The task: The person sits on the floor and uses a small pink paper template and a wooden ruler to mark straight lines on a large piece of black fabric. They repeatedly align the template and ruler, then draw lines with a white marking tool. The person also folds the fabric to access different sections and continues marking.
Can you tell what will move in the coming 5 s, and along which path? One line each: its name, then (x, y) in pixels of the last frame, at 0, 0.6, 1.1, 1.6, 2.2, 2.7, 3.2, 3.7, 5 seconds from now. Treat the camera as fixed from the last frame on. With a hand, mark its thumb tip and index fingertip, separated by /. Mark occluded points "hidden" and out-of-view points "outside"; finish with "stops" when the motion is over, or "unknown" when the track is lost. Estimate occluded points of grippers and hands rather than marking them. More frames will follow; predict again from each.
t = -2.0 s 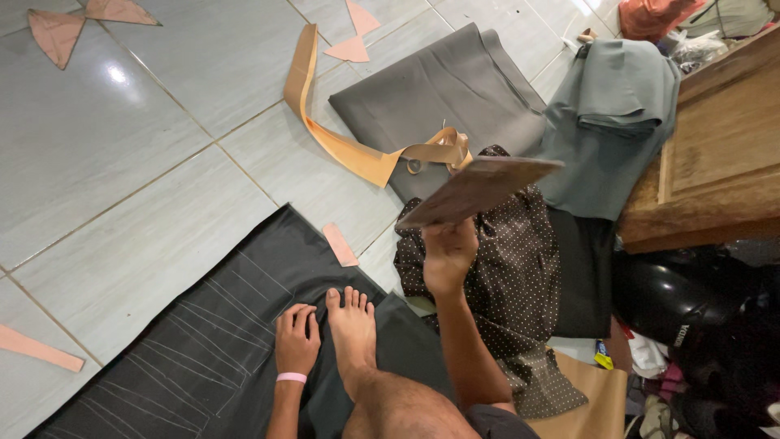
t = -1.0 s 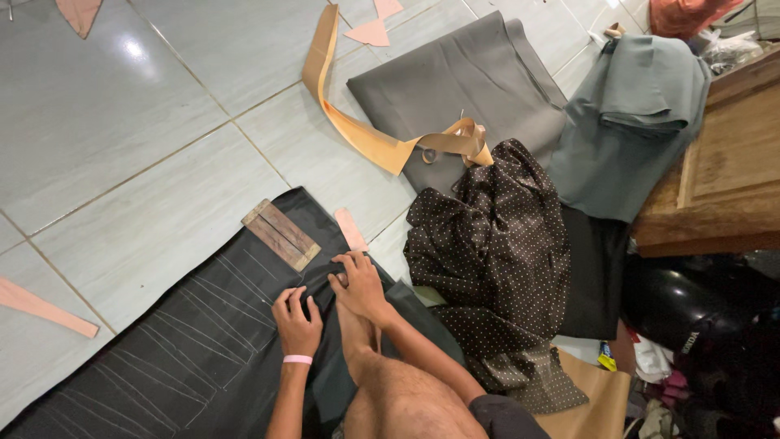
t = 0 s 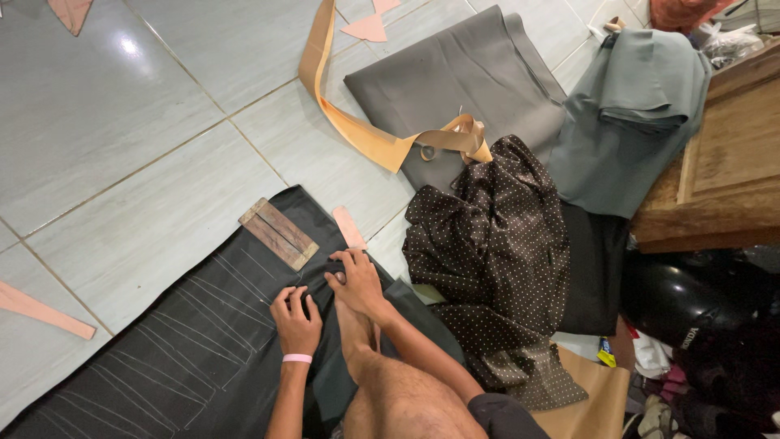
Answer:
large black fabric with green backing: (207, 351) (188, 369) (169, 428) stops
left hand: (310, 298)/(304, 288) (308, 292)/(299, 282) (288, 267)/(247, 242) (304, 277)/(258, 242) (304, 277)/(261, 248) (287, 268)/(262, 250) (287, 269)/(261, 250) (289, 267)/(262, 248) (295, 274)/(266, 247)
right hand: (328, 277)/(334, 256) (327, 270)/(337, 246) (321, 259)/(317, 231) (320, 260)/(321, 244) (311, 248)/(313, 243) (318, 250)/(322, 247) (320, 253)/(324, 248) (320, 250)/(324, 245) (322, 268)/(316, 245)

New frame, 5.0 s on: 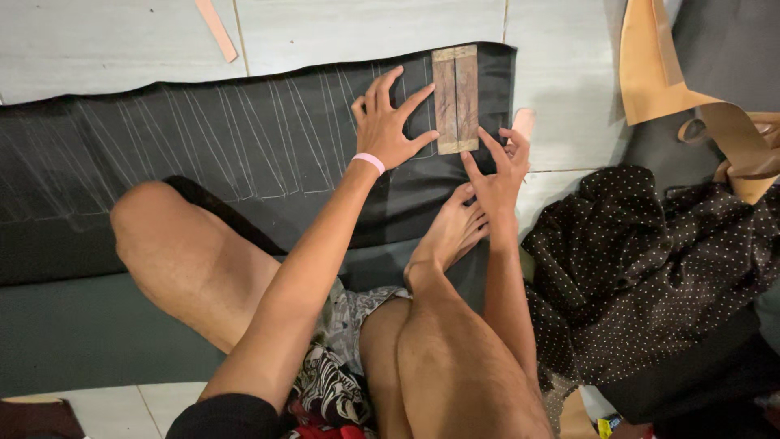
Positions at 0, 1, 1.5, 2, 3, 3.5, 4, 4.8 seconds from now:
left hand: (436, 139)/(433, 88) (437, 140)/(433, 88) (441, 148)/(434, 91) (450, 142)/(468, 125) (474, 143)/(471, 125) (449, 135)/(458, 129) (440, 142)/(458, 109) (452, 121)/(480, 101)
right hand: (464, 155)/(481, 129) (464, 156)/(481, 130) (466, 156)/(491, 127) (478, 138)/(459, 133) (510, 50)/(501, 50) (510, 161)/(497, 151) (518, 153)/(502, 149) (546, 155)/(531, 144)

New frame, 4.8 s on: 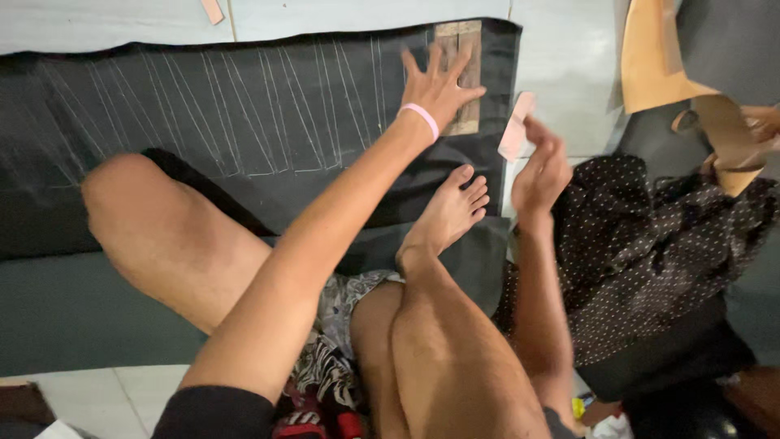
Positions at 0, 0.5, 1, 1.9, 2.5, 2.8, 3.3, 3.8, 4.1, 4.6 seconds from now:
rectangular wood-patterned slotted template: (458, 77) (230, 115) (334, 130) (120, 17) stops
large black fabric with green backing: (250, 189) (250, 189) (250, 189) (250, 189) (5, 250) outside outside (32, 213) (22, 268) (46, 267)
thin white marking pen: hidden hidden hidden hidden hidden hidden hidden hidden (369, 261) (302, 147)
left hand: (450, 102)/(480, 82) (224, 98)/(214, 87) (321, 115)/(321, 103) (21, 278)/outside (60, 279)/(35, 319) outside (19, 288)/outside outside (43, 311)/(17, 305) (78, 262)/(31, 267)
right hand: (544, 140)/(530, 129) (465, 174)/(465, 169) (466, 154)/(472, 147) (339, 171)/(333, 137) (358, 130)/(352, 85) (403, 141)/(413, 99) (345, 197)/(346, 142) (326, 182)/(335, 153) (347, 288)/(346, 274) (254, 166)/(242, 130)

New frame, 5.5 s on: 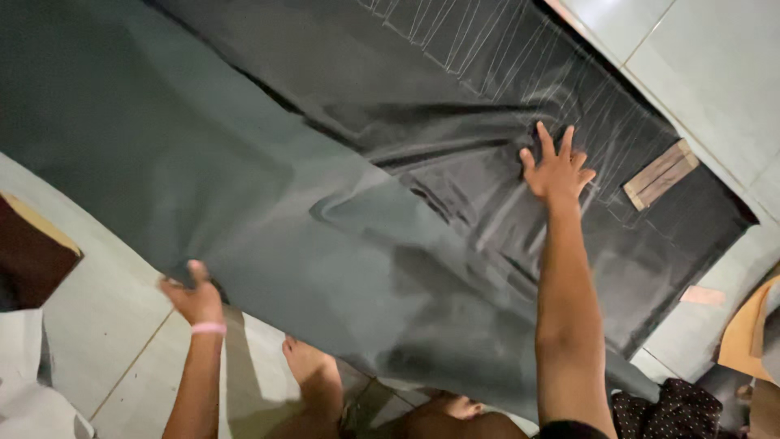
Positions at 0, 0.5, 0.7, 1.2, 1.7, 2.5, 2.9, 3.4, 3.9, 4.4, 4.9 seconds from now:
rectangular wood-patterned slotted template: (661, 174) (661, 174) (661, 174) (661, 174) (661, 174) (661, 174) (661, 174) (661, 174) (695, 132) (689, 103) (707, 93)
large black fabric with green backing: (353, 171) (375, 186) (388, 197) (386, 181) (358, 147) (385, 160) (396, 192) (376, 186) (398, 100) stops
thin white marking pen: (592, 184) (619, 261) (629, 289) (597, 215) (546, 175) (536, 268) (486, 347) (556, 287) (624, 229) hidden hidden
left hand: (206, 263)/(170, 270) (340, 354)/(301, 324) (325, 376)/(299, 339) (178, 199)/(131, 204) (152, 200)/(79, 195) (265, 86)/(307, 73) (255, 112)/(267, 109) (168, 294)/(180, 246) (478, 135)/(480, 98) (465, 140)/(464, 106) (423, 178)/(417, 149)
right hand: (520, 154)/(543, 125) (552, 252)/(587, 234) (563, 244)/(599, 222) (519, 200)/(538, 167) (473, 152)/(494, 123) (488, 272)/(495, 260) (449, 353)/(440, 331) (499, 299)/(503, 287) (628, 159)/(666, 177) (627, 166)/(659, 182) (617, 178)/(642, 205)

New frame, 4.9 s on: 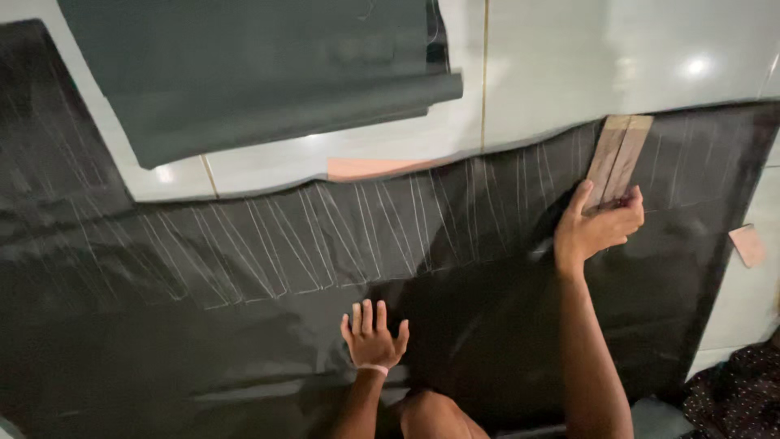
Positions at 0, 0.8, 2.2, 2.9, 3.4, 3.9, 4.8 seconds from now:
rectangular wood-patterned slotted template: (617, 165) (576, 202) (94, 344) outside outside (39, 375) (0, 346)
left hand: (404, 320)/(380, 301) (411, 300)/(386, 278) (81, 425)/(44, 418) (72, 425)/(45, 414) outside outside (42, 357)/outside
right hand: (588, 183)/(637, 191) (596, 220)/(590, 221) (147, 360)/(157, 336) outside outside (79, 385)/(94, 358) (79, 368)/(48, 338)

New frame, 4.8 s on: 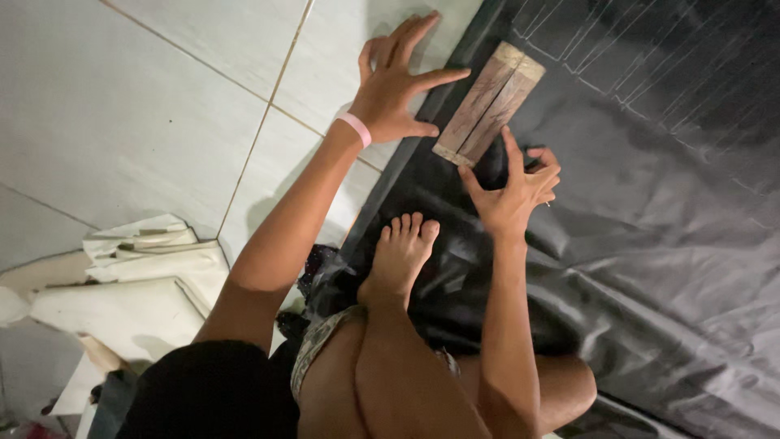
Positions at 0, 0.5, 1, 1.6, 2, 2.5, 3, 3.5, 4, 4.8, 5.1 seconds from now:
rectangular wood-patterned slotted template: (489, 105) (489, 102) (491, 99) (510, 74) (501, 94) (491, 101) (506, 84) (505, 85) (495, 102) (492, 98) (488, 101)
thin white marking pen: (547, 204) (546, 203) (547, 202) (495, 166) (452, 137) (517, 45) (570, 74) (527, 54) hidden hidden (453, 160)
left hand: (433, 134)/(465, 80) (432, 141)/(468, 83) (435, 137)/(470, 84) (496, 104)/(520, 61) (477, 145)/(506, 112) (462, 136)/(507, 111) (511, 128)/(502, 99) (478, 140)/(487, 118) (460, 132)/(476, 121) (456, 134)/(501, 59) (447, 142)/(494, 60)
right hand: (461, 174)/(506, 131) (460, 170)/(508, 128) (461, 165)/(509, 126) (548, 131)/(583, 115) (466, 135)/(456, 129) (537, 54)/(534, 57) (599, 82)/(585, 80) (557, 64)/(543, 61) (527, 157)/(522, 127) (530, 149)/(522, 133) (475, 177)/(465, 154)

